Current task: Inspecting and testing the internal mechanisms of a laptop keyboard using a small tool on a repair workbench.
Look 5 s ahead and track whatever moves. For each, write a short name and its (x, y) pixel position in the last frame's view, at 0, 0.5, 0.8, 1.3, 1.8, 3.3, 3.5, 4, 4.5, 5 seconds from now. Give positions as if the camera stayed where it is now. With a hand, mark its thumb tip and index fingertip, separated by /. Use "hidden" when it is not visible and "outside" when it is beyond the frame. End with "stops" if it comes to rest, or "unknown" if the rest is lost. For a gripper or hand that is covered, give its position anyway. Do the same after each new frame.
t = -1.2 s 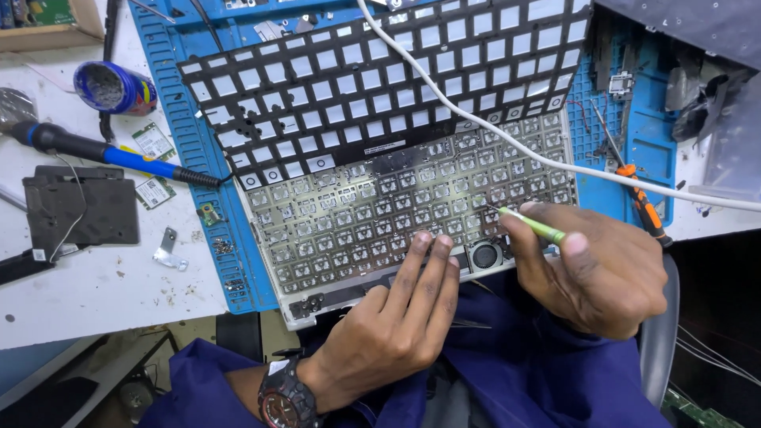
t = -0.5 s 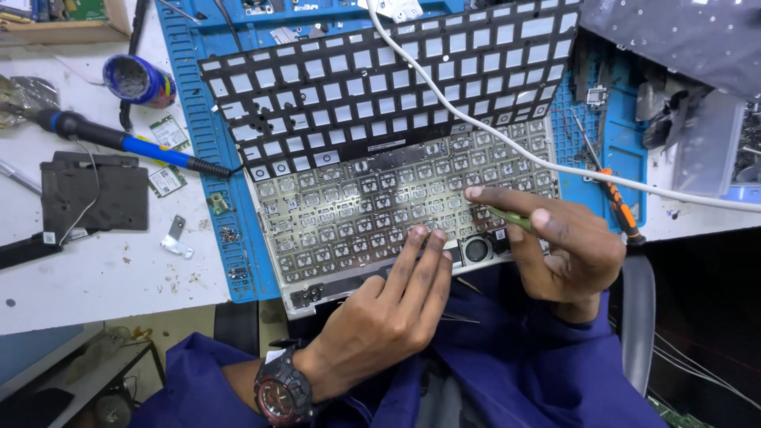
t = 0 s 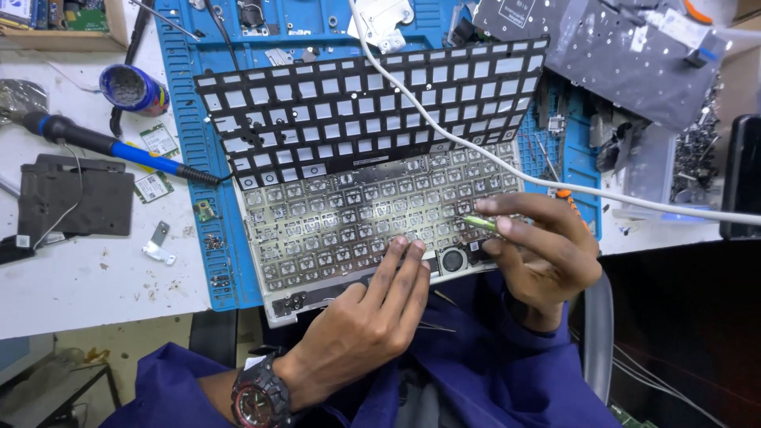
small green screwdriver: (480, 222) (495, 227) (484, 236) (486, 243) (564, 281) (543, 299) (542, 299) (554, 311) (538, 372) (579, 303)
metal tweezers: (423, 323) (419, 328) (416, 334) (406, 339) (442, 371) (552, 277) (553, 278) (569, 293) (522, 347) (582, 280)
left hand: (406, 284)/(424, 264) (401, 288)/(422, 269) (398, 295)/(418, 273) (386, 300)/(409, 278) (448, 337)/(442, 319) (433, 280)/(426, 260) (433, 279)/(425, 260) (434, 279)/(431, 257) (433, 292)/(431, 277) (338, 293)/(336, 292)
right hand: (497, 232)/(503, 224) (510, 232)/(535, 216) (493, 240)/(516, 231) (498, 246)/(527, 234) (543, 293)/(563, 270) (509, 258)/(524, 246) (509, 257)/(523, 245) (519, 272)/(531, 259) (507, 345)/(491, 327) (553, 269)/(567, 260)

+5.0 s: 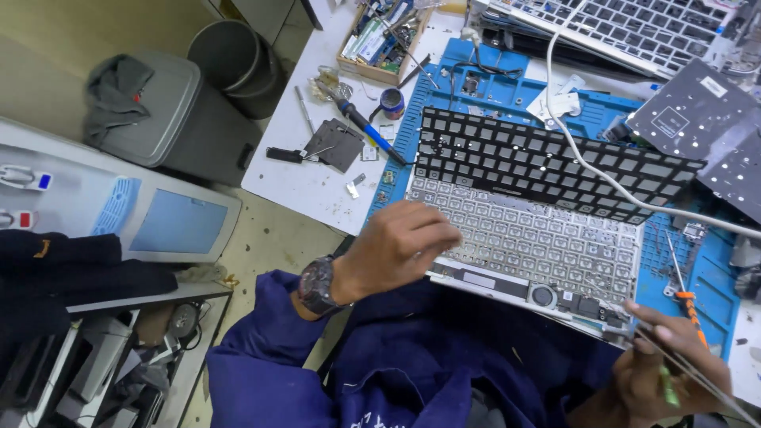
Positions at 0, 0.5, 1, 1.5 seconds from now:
small green screwdriver: (667, 383) (683, 389) (683, 391) outside
metal tweezers: (678, 360) (666, 335) (662, 333) (678, 386)
left hand: (456, 242)/(456, 239) (375, 197)/(386, 199) (374, 197)/(385, 199) (447, 250)/(453, 252)
right hand: (647, 336)/(668, 337) (667, 333)/(678, 332) (672, 329)/(675, 331) (673, 387)/(714, 393)

